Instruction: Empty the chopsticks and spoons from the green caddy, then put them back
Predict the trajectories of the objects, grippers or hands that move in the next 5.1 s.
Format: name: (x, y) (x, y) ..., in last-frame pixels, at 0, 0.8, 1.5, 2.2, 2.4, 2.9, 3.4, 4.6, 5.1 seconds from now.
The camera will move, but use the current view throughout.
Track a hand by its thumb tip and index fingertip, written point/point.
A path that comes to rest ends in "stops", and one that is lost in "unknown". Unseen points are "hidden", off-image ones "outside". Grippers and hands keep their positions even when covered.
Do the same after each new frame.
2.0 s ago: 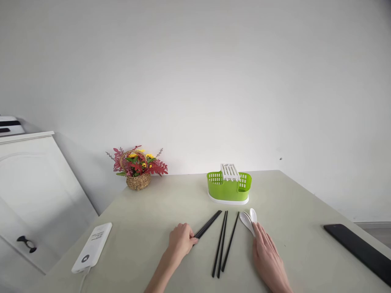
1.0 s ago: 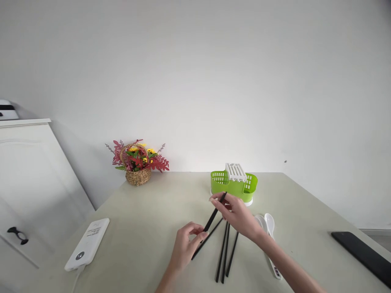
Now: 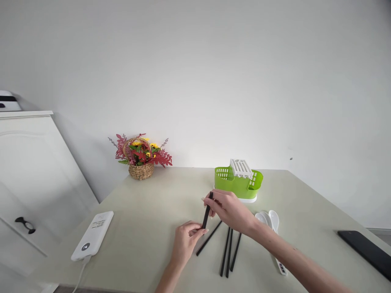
pair of black chopsticks: (207, 213) (224, 174) (230, 172) (230, 173) (228, 171) (226, 170) (228, 166) stops
pair of black chopsticks: (226, 246) (226, 246) (226, 246) (226, 246) (226, 246) (226, 246) (226, 246) (223, 229) (225, 235)
left hand: (207, 229)/(207, 232) (205, 232)/(206, 234) (202, 229)/(205, 233) (202, 230)/(206, 233) (202, 231)/(206, 234) (202, 230)/(205, 234) (203, 230)/(206, 233) (216, 246)/(218, 241) (222, 258)/(220, 244)
right hand: (206, 199)/(210, 211) (237, 151)/(237, 157) (232, 160)/(236, 167) (232, 158)/(235, 164) (229, 156)/(232, 162) (227, 152)/(230, 153) (234, 175)/(235, 175) (240, 245)/(238, 248) (245, 241)/(245, 243)

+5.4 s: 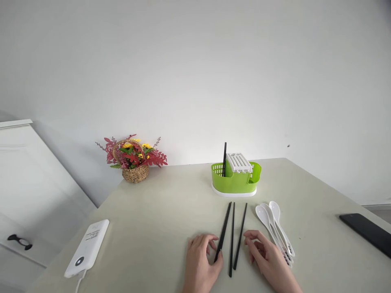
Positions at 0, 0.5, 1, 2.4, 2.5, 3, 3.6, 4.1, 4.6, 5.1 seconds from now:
pair of black chopsticks: (223, 232) (224, 226) (224, 221) (217, 212) (219, 211) (222, 211) (224, 211) (236, 147) (224, 161) (223, 164)
left hand: (216, 253)/(218, 243) (219, 242)/(220, 240) (234, 238)/(228, 239) (219, 226)/(220, 225) (219, 226)/(220, 226) (221, 228)/(221, 229) (222, 230)/(221, 229) (220, 226)/(221, 232) stops
right hand: (245, 240)/(245, 240) (247, 240)/(245, 239) (246, 240)/(245, 240) (210, 200)/(220, 211) (213, 201)/(222, 212) (222, 191)/(226, 199) (224, 191)/(234, 200) (256, 123)/(258, 131) (223, 145)/(229, 149) (220, 147)/(222, 148)

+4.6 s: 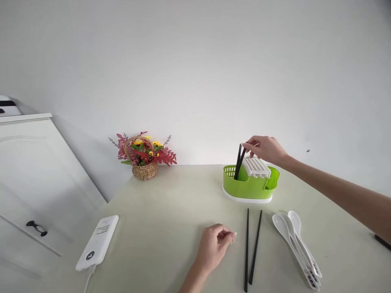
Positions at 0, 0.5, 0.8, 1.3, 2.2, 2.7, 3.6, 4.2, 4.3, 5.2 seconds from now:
pair of black chopsticks: (252, 247) (252, 247) (252, 247) (252, 247) (230, 216) (223, 205) (224, 220) (235, 226) (236, 226) (249, 151)
left hand: (235, 233)/(237, 241) (236, 234)/(237, 241) (236, 233)/(237, 241) (236, 245)/(237, 245) (218, 231)/(223, 230) (225, 215)/(225, 215) (229, 235)/(231, 235) (234, 237)/(237, 238) (235, 238)/(238, 238) (240, 246)/(244, 257)
right hand: (241, 145)/(247, 150) (236, 147)/(238, 148) (239, 150)/(240, 148) (274, 247)/(272, 247) outside (301, 290)/(281, 279) (259, 230)/(250, 233) (239, 209)/(242, 216) (240, 207)/(247, 217) (262, 126)/(268, 134)

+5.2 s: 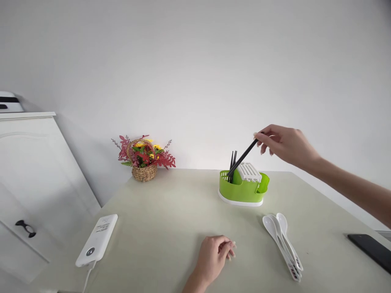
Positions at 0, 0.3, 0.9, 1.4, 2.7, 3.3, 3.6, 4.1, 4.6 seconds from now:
pair of black chopsticks: (244, 155) (228, 166) (233, 163) (234, 167) hidden hidden hidden hidden hidden
white plastic spoon: (288, 240) (288, 240) (288, 240) (288, 240) (288, 238) (298, 224) (296, 193) (245, 160) (233, 172)
right hand: (254, 136)/(259, 143) (234, 147)/(238, 152) (235, 146)/(238, 150) (234, 150)/(234, 148) (283, 213)/(275, 211) (299, 198)/(298, 204) (315, 175)/(308, 176) (262, 149)/(256, 148) (247, 167)/(237, 167)

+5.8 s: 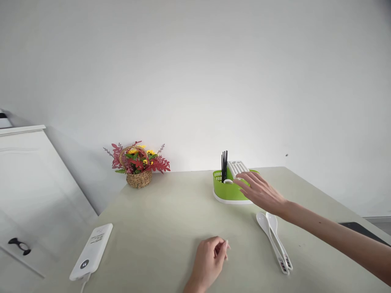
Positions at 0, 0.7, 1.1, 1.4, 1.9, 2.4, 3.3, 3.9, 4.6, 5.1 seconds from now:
white plastic spoon: (278, 240) (278, 240) (281, 240) (284, 230) (239, 169) (218, 173) (220, 178) stops
white plastic spoon: (272, 242) (272, 242) (272, 242) (272, 242) (272, 242) (272, 242) (272, 242) (275, 243) (258, 263) (207, 177)
left hand: (228, 242)/(231, 255) (229, 241)/(231, 253) (229, 241)/(231, 253) (229, 241)/(231, 253) (229, 242)/(230, 255) (227, 243)/(231, 256) (227, 242)/(230, 256) (227, 243)/(230, 254) (245, 262)/(245, 243) (198, 182)/(199, 183)
right hand: (245, 187)/(233, 182) (272, 213)/(267, 208) (271, 215)/(275, 221) (277, 206)/(283, 211) (253, 153)/(255, 158) (223, 166)/(224, 168) (234, 188)/(229, 181) (270, 234)/(275, 239) (250, 253)/(265, 270) (278, 219)/(279, 230)

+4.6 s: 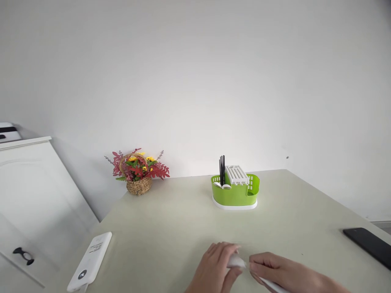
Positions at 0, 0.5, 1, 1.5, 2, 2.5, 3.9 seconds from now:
white plastic spoon: (255, 274) (202, 184) (209, 176) (213, 172) (212, 180) stops
green utensil caddy: (235, 190) (235, 190) (235, 190) (235, 190) (235, 190) (235, 190) (264, 185)
left hand: (241, 273)/(242, 253) (192, 189)/(194, 190) (207, 173)/(203, 175) (214, 175)/(210, 177) (206, 171)/(202, 178) (197, 234)/(190, 221) (197, 262)/(195, 241)
right hand: (246, 263)/(262, 282) (277, 226)/(280, 238) (284, 233)/(285, 242) (285, 232)/(285, 242) (284, 234)/(285, 243) (274, 222)/(271, 215) (278, 198)/(279, 187)

